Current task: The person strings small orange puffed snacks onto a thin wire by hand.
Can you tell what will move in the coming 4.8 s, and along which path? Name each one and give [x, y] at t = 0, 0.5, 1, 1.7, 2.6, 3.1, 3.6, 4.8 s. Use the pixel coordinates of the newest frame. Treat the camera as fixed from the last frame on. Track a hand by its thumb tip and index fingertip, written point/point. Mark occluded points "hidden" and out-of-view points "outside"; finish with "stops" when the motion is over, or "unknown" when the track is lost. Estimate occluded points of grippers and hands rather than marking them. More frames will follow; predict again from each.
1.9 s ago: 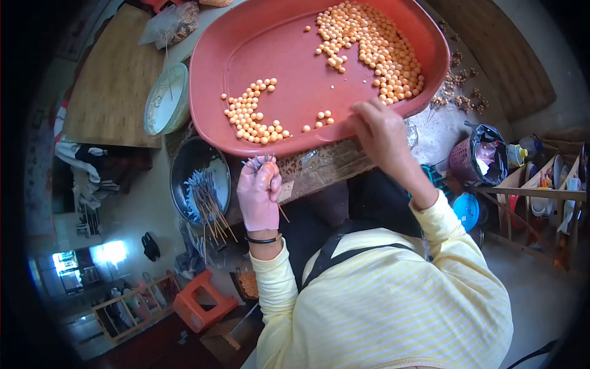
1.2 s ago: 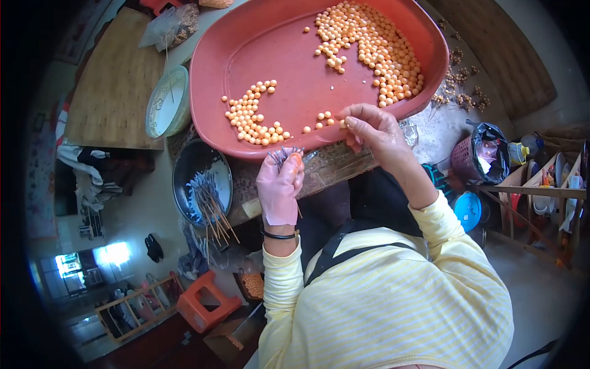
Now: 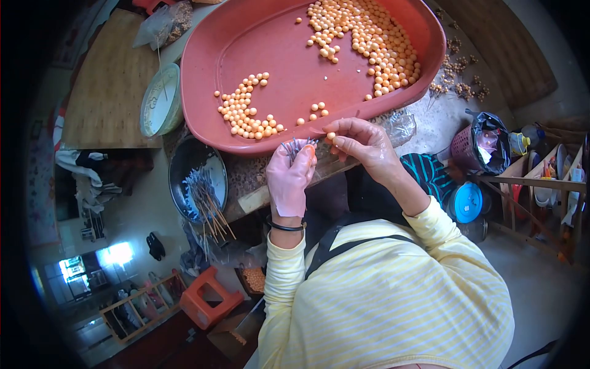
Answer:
bunch of thin gray wire stems: [298, 147] [302, 147] [305, 151] [304, 152] [304, 151] [314, 154] [337, 167] [319, 158]
small orange ball: [331, 136] [333, 136] [330, 144] [329, 143] [330, 142] [331, 144] [353, 154] [337, 151]
left hand: [307, 150]/[305, 145] [312, 150]/[310, 146] [317, 153]/[314, 150] [315, 153]/[312, 149] [316, 152]/[313, 149] [323, 153]/[319, 149] [350, 167]/[349, 164] [330, 158]/[330, 156]
right hand: [336, 138]/[329, 131] [336, 141]/[331, 132] [333, 148]/[329, 139] [332, 148]/[329, 142] [333, 145]/[327, 139] [335, 148]/[330, 142] [357, 160]/[352, 151] [341, 151]/[338, 148]

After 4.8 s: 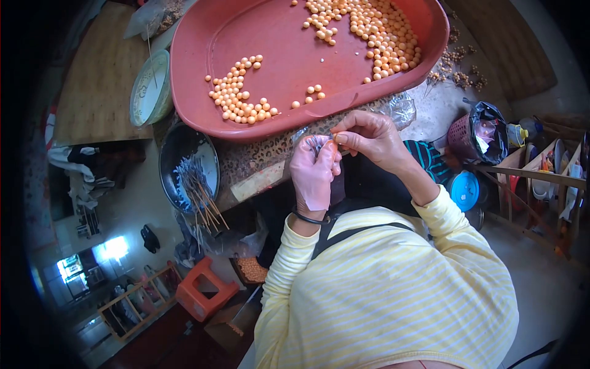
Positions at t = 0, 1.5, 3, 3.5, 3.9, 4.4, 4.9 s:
bunch of thin gray wire stems: [316, 145] [308, 135] [316, 138] [313, 140] [304, 142] [302, 131] [310, 134]
small orange ball: [367, 80] hidden [336, 127] [332, 132] [324, 133] [326, 123] [327, 128]
left hand: [328, 145]/[328, 143] [318, 137]/[320, 133] [330, 140]/[329, 138] [327, 141]/[326, 139] [318, 139]/[317, 138] [316, 132]/[315, 130] [323, 132]/[321, 130]
right hand: [340, 137]/[336, 134] [366, 79]/[373, 77] [343, 124]/[340, 123] [337, 128]/[335, 127] [326, 134]/[325, 133] [331, 125]/[328, 123] [331, 127]/[330, 127]

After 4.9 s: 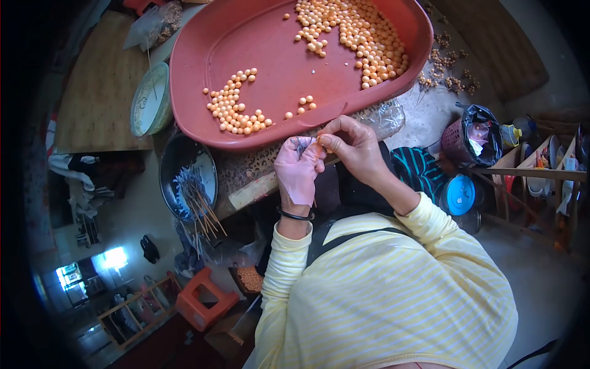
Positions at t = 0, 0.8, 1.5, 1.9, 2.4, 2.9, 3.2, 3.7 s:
small orange ball: [365, 86] [365, 86] [365, 86] [365, 86] [354, 102] [342, 118] [346, 123] [347, 125]
right hand: [322, 139]/[321, 139] [378, 64]/[377, 58] [379, 54]/[376, 51] [367, 70]/[363, 68] [345, 104]/[342, 95] [348, 118]/[338, 116] [348, 124]/[338, 119] [348, 129]/[342, 113]

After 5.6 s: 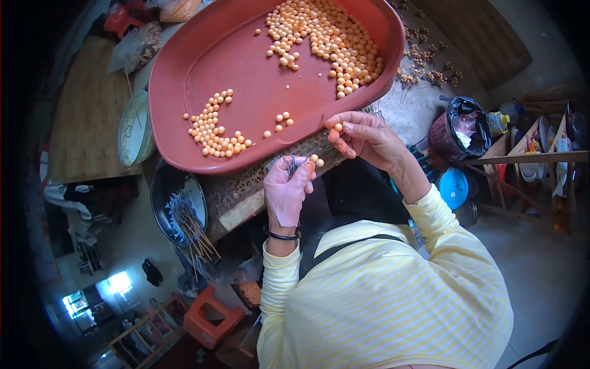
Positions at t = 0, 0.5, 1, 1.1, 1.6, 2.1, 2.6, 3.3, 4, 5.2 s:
bunch of thin gray wire stems: [293, 166] [290, 167] [292, 167] [296, 167] [300, 166] [299, 166] [301, 165] [302, 167] [302, 162] [296, 154]
small orange ball: [338, 126] [332, 128] [330, 133] [331, 133] [320, 151] [321, 154] [318, 154] [319, 157] [318, 155] hidden
right hand: [346, 127]/[330, 123] [341, 129]/[325, 124] [339, 135]/[325, 128] [339, 136]/[326, 129] [325, 153]/[316, 149] [325, 157]/[317, 153] [323, 157]/[316, 152] [324, 156]/[319, 158] [321, 153]/[316, 154] [319, 150]/[316, 146]

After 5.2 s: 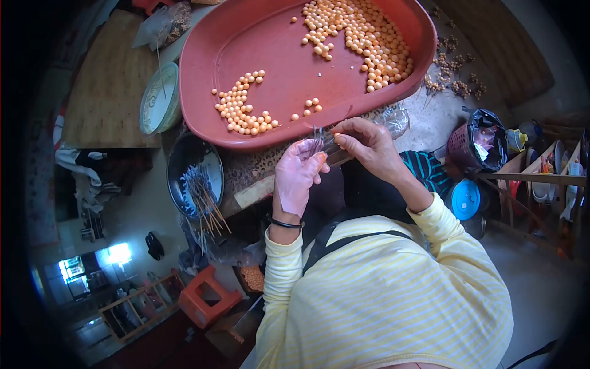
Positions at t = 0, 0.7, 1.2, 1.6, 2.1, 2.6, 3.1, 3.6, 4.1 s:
bunch of thin gray wire stems: [317, 143] [310, 144] [308, 146] [305, 147] [314, 151] [313, 150] [313, 152] [311, 152] hidden
small orange ball: hidden [338, 151] [338, 154] [337, 157] [346, 166] [343, 170] [343, 172] [343, 171] hidden
small orange ball: hidden [333, 146] [333, 150] [331, 153] [341, 161] [337, 164] [338, 167] [338, 164] hidden
small orange ball: hidden [331, 139] [334, 145] [336, 150] [347, 160] [344, 161] [345, 164] [344, 163] hidden
small orange ball: [315, 101] [315, 101] [323, 113] [330, 123] [338, 134] [335, 134] [333, 140] stops
right hand: [340, 140]/[337, 137] [337, 113]/[339, 111] [329, 107]/[333, 105] [344, 104]/[341, 101] [346, 131]/[336, 130] [341, 132]/[337, 130] [337, 141]/[335, 139] stops

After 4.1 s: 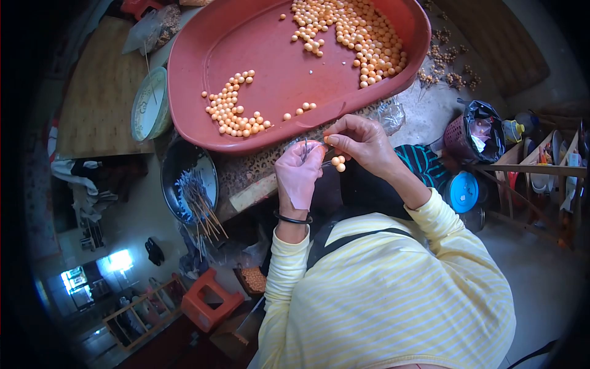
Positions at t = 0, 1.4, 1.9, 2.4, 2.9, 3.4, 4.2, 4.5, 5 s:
bunch of thin gray wire stems: hidden [299, 145] [303, 143] [309, 147] [322, 149] stops
small orange ball: hidden [318, 160] [320, 160] [321, 171] [332, 177] stops
small orange ball: hidden [313, 154] [315, 154] [318, 161] [331, 167] stops
small orange ball: hidden [317, 147] [319, 147] [322, 154] [336, 160] stops
small orange ball: [327, 139] [314, 140] [317, 141] [322, 146] [336, 151] stops
small orange ball: [313, 106] [313, 106] [317, 111] [321, 117] [328, 128] [327, 125] [331, 123] stops
right hand: [331, 139]/[328, 138] [331, 132]/[327, 129] [319, 107]/[319, 102] [330, 116]/[324, 114] [335, 124]/[327, 125] [335, 123]/[326, 121] [338, 121]/[328, 119] stops

